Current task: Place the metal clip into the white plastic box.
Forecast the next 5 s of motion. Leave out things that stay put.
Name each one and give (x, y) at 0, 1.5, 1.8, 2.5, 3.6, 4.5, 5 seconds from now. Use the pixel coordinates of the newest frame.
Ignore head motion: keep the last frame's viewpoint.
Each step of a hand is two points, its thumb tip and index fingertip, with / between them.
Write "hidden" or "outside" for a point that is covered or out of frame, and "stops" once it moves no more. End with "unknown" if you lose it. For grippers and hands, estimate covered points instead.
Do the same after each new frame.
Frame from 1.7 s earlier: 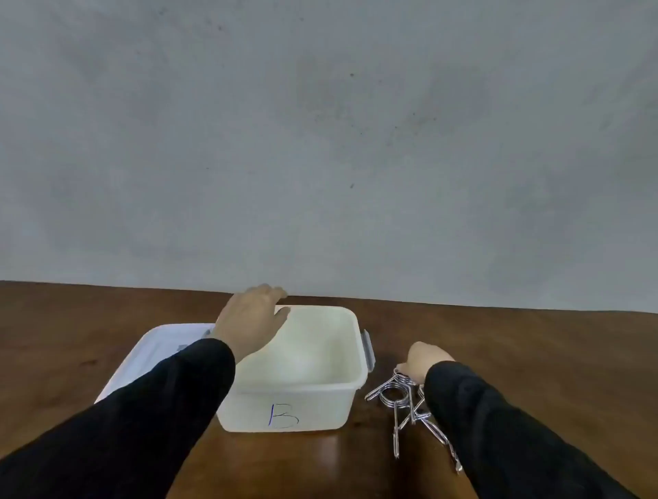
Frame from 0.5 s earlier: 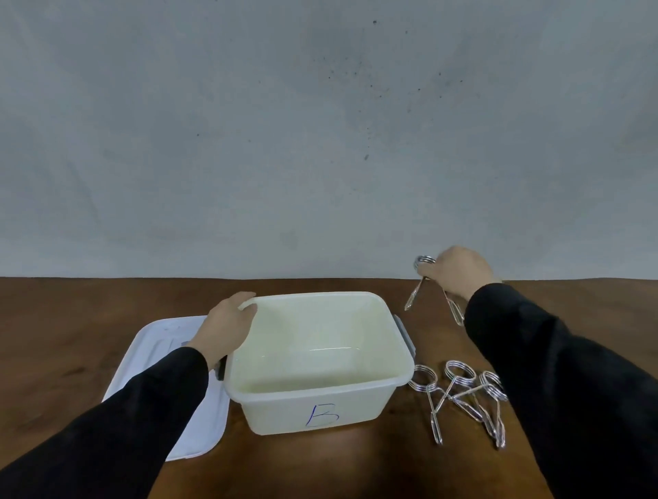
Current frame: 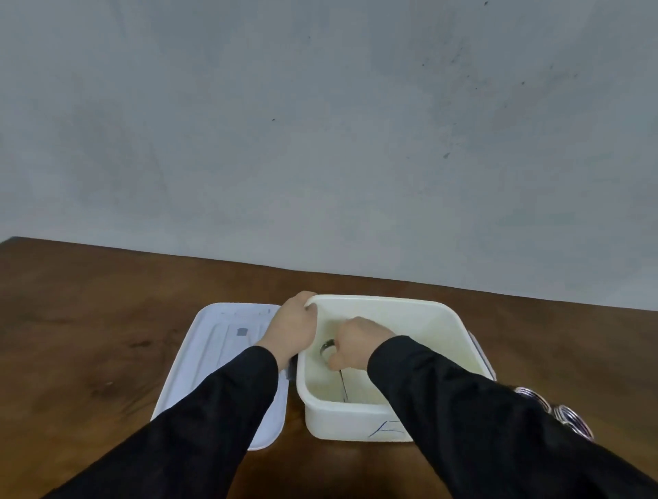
metal spring clip: hidden hidden (572, 447) (358, 350) (330, 369) stops
metal spring clip: (533, 422) (533, 422) (533, 422) (533, 422) (533, 422) (535, 310) (412, 377)

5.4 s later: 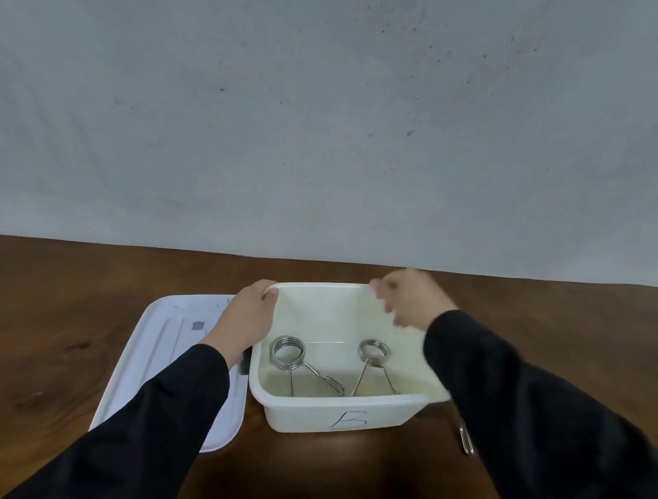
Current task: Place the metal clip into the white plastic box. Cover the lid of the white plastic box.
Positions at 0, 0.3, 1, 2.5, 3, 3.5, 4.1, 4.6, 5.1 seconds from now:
metal spring clip: (465, 436) (465, 436) (463, 268) hidden (378, 361) (378, 361) hidden hidden hidden
white plastic lid with gray handle: (173, 366) (173, 366) (173, 366) (180, 367) (168, 347) (327, 252) (342, 335) stops
left hand: (271, 285)/(279, 283) (271, 284)/(280, 284) (271, 285)/(279, 283) (226, 405)/(218, 414) (185, 405)/(193, 378) (174, 162)/(206, 196) (278, 316)/(281, 316) (286, 322)/(249, 304) (276, 318)/(261, 296)
right hand: (376, 285)/(386, 304) (452, 362)/(459, 363) (450, 257)/(467, 270) (308, 321)/(339, 346) (275, 349)/(292, 372) (430, 254)/(438, 224) (427, 321)/(423, 329) (426, 323)/(429, 323) (427, 330)/(418, 317)

